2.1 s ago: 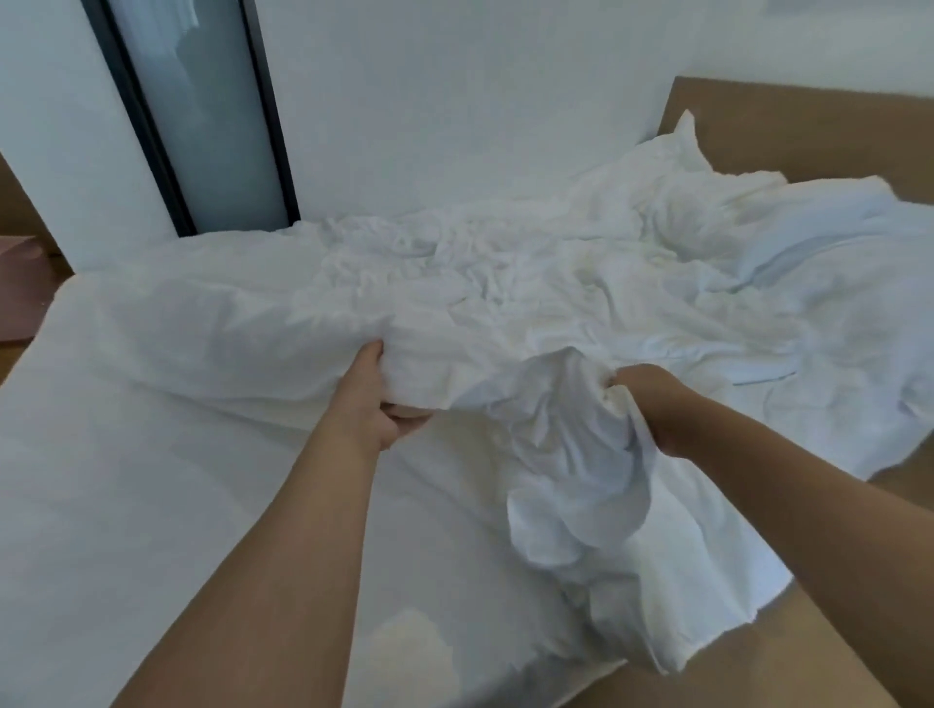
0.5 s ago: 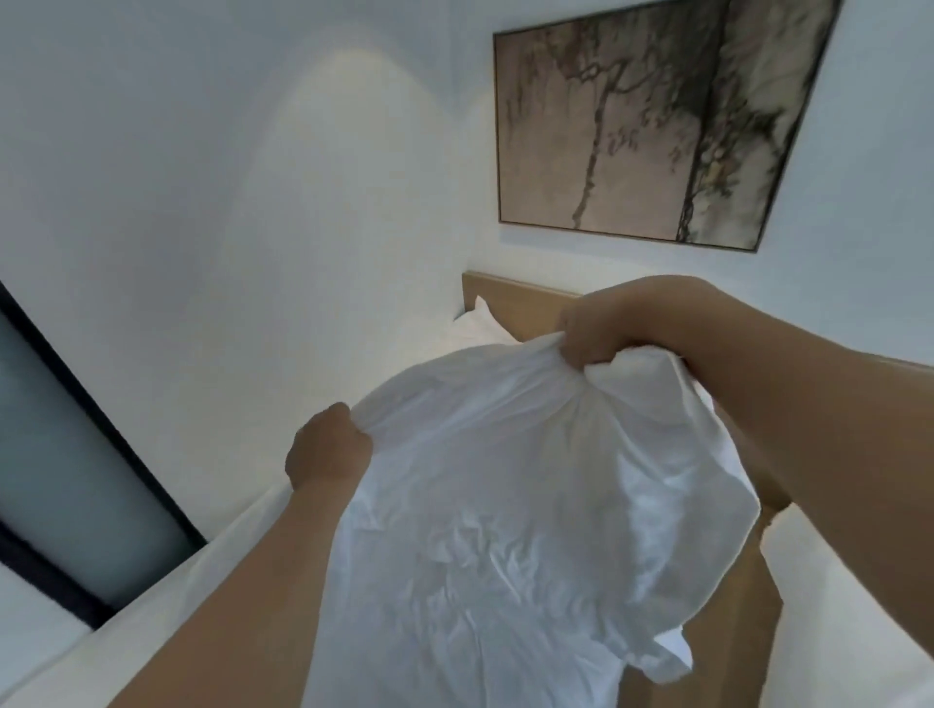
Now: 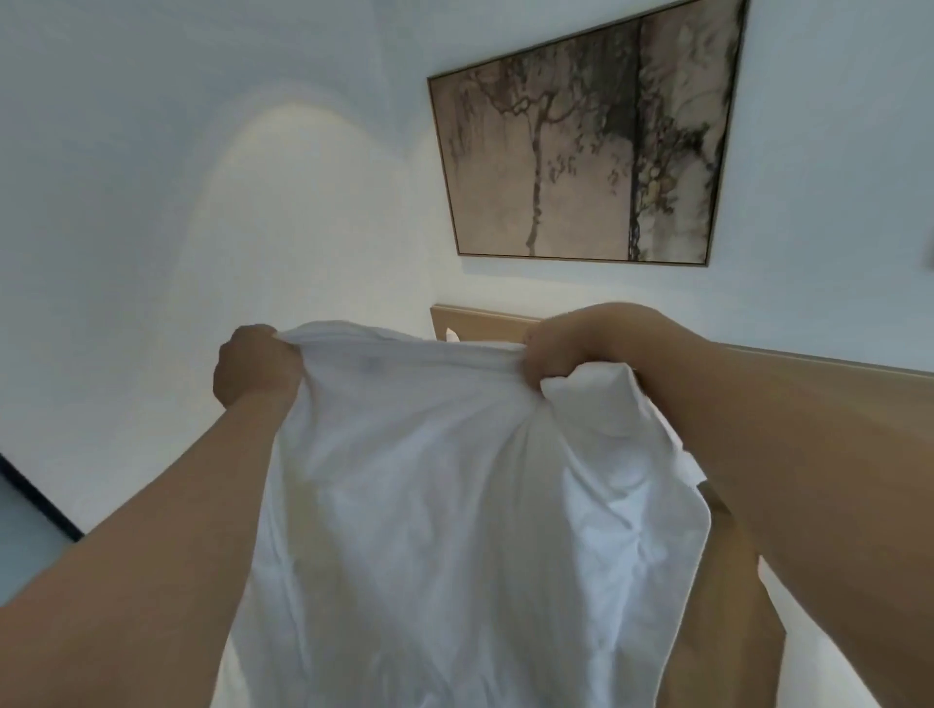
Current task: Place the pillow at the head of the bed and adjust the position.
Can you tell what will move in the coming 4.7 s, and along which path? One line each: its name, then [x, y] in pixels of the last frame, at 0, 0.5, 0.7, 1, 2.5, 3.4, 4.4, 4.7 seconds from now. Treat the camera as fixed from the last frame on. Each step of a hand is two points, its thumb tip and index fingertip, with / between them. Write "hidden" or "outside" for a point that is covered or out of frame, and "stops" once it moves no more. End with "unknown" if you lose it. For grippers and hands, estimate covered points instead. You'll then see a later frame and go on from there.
white duvet: [460, 511] [510, 464] [524, 439] [567, 381] [569, 363] [548, 362] [525, 356] [511, 346]
left hand: [273, 357]/[287, 361] [378, 389]/[380, 395] [407, 376]/[408, 387] [483, 316]/[486, 325] [491, 319]/[487, 327] [500, 352]/[496, 345] [457, 350]/[455, 345] [460, 303]/[460, 303]
right hand: [532, 386]/[530, 384] [567, 393]/[563, 403] [577, 369]/[571, 373] [632, 327]/[631, 334] [616, 347]/[616, 349] [566, 310]/[568, 312] [547, 296]/[544, 300] [510, 311]/[492, 284]

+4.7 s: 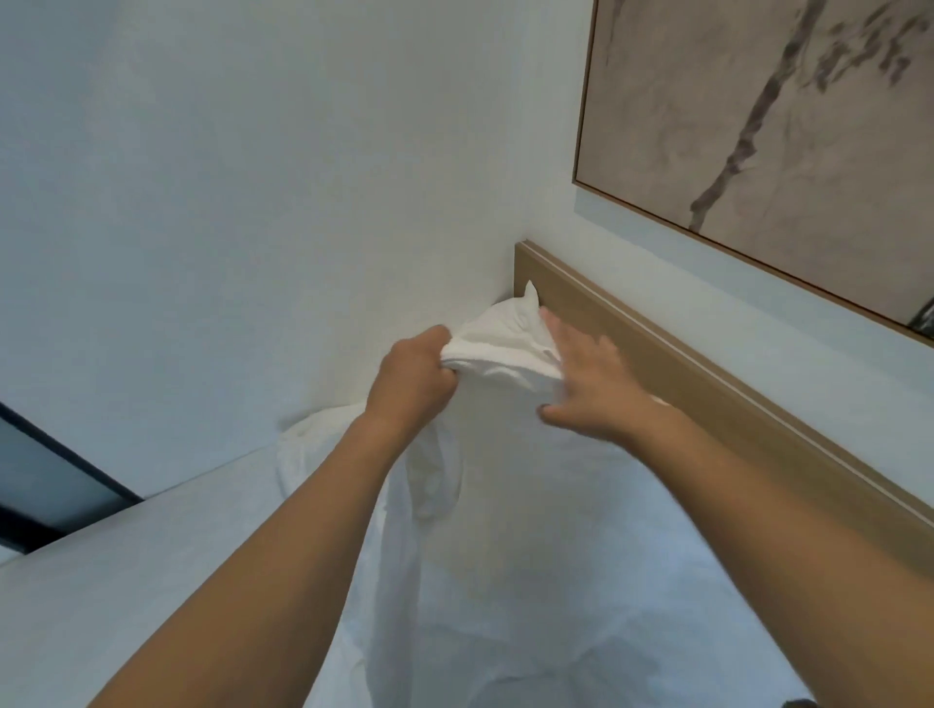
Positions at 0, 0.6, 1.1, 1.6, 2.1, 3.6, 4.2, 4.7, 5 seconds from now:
white duvet: [504, 511] [511, 511] [517, 489] [446, 505] [370, 499] [512, 344] [498, 390] [499, 392] [489, 393]
left hand: [438, 365]/[442, 361] [335, 503]/[338, 502] [490, 534]/[469, 532] [344, 355]/[360, 358] [350, 297]/[359, 302] [497, 247]/[502, 227] [494, 371]/[488, 355] [491, 374]/[490, 364] [474, 378]/[481, 366]
right hand: [549, 409]/[541, 328] [586, 363]/[582, 374] [554, 338]/[546, 335] [564, 455]/[551, 359] [444, 408]/[439, 393] [579, 304]/[580, 298] [510, 385]/[518, 368] [513, 387]/[522, 379] [507, 377]/[515, 380]

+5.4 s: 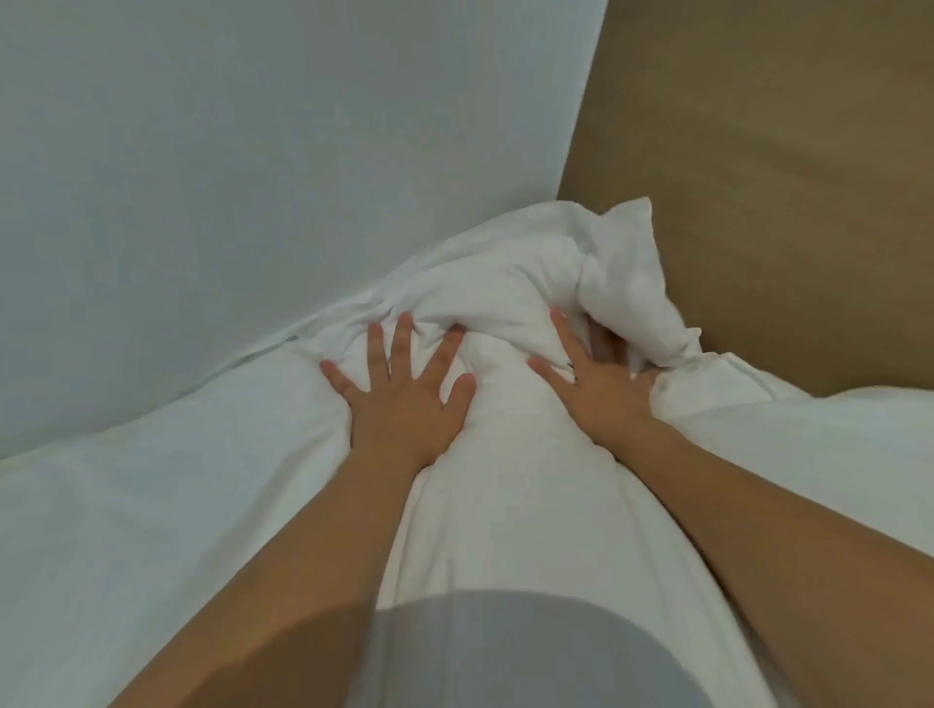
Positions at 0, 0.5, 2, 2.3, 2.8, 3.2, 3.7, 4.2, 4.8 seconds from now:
white duvet: [504, 474] [478, 450] outside outside outside outside outside outside outside
left hand: [470, 370]/[456, 320] [524, 526]/[485, 440] outside outside outside outside outside outside outside
right hand: [533, 357]/[556, 306] [538, 373]/[569, 374] outside/[247, 693] outside/[245, 686] outside/[246, 691] outside outside outside unknown

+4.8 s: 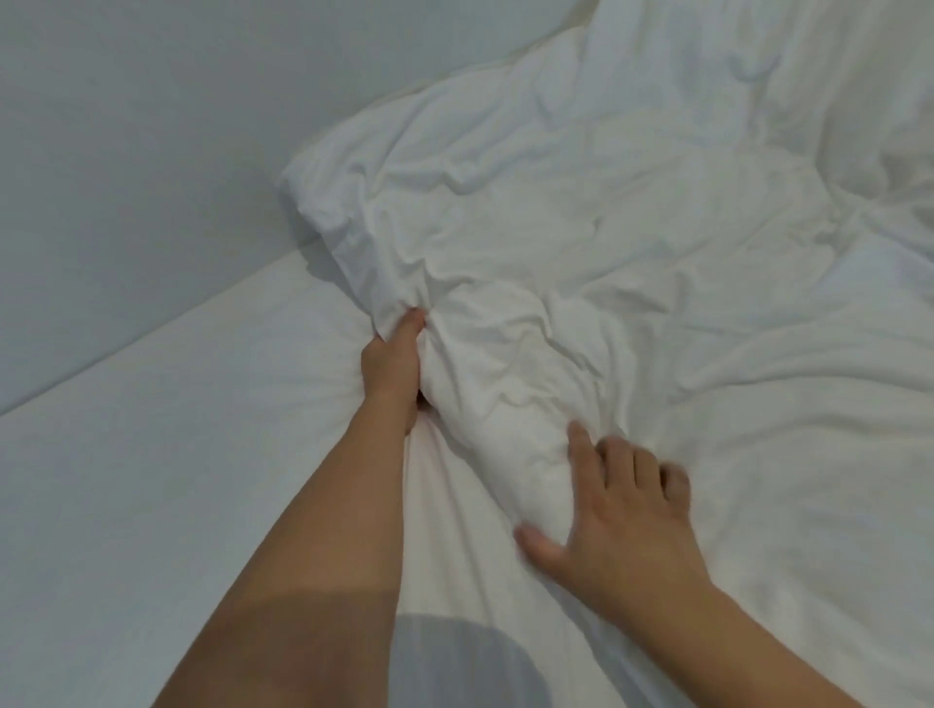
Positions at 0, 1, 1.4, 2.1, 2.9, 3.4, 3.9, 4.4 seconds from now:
white duvet: [642, 343] [540, 478] [691, 634] outside hidden hidden hidden hidden
left hand: [422, 299]/[414, 320] [140, 535]/[131, 550] outside outside unknown
right hand: [520, 523]/[584, 435] [477, 695]/[469, 591] outside/[558, 688] outside unknown

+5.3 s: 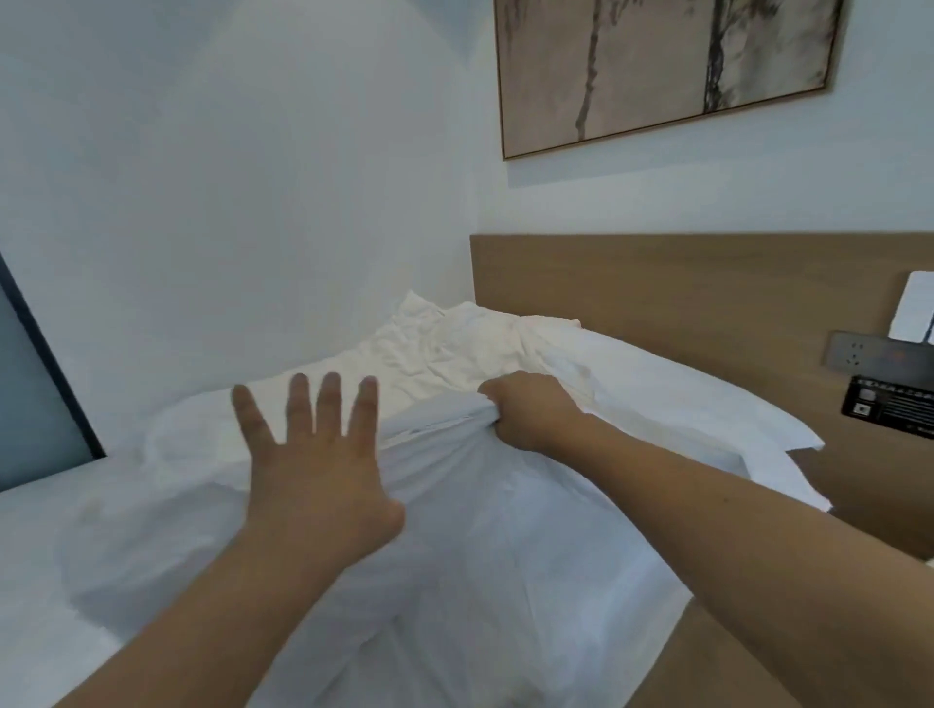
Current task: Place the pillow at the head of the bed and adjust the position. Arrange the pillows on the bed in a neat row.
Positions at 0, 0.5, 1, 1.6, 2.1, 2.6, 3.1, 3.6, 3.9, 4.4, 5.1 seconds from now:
white duvet: [452, 445] [447, 429] [473, 394] [460, 389] [362, 463] [363, 491] [424, 449] [415, 475] [403, 478] [368, 442] [399, 39]
left hand: [372, 484]/[353, 383] [349, 406]/[352, 406] [428, 367]/[426, 360] [439, 385]/[427, 337] [365, 532]/[350, 515] [384, 566]/[388, 544] [382, 319]/[387, 319] [482, 444]/[486, 433] [512, 465]/[515, 468] [475, 471]/[450, 416] outside
right hand: [499, 414]/[492, 411] [591, 467]/[583, 448] [572, 360]/[542, 308] [493, 308]/[499, 301] [512, 522]/[542, 547] [498, 578]/[525, 567] [588, 405]/[592, 394] [595, 435]/[580, 420] [567, 394]/[551, 407] [503, 319]/[498, 307] outside

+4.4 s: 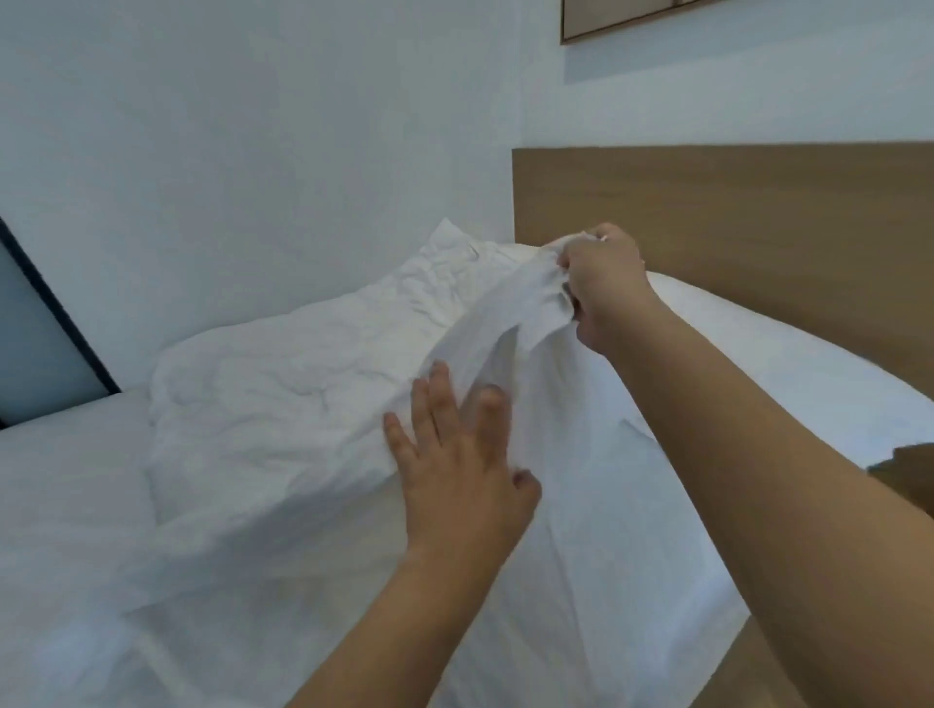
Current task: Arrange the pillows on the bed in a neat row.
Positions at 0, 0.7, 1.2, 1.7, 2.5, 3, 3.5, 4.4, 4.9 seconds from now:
white duvet: [372, 438] outside outside outside outside outside outside [320, 243] [327, 353]
left hand: [522, 487]/[490, 408] outside outside outside outside outside outside [273, 235]/[266, 224] [299, 367]/[287, 358]
right hand: [575, 265]/[570, 246] outside outside outside outside unknown

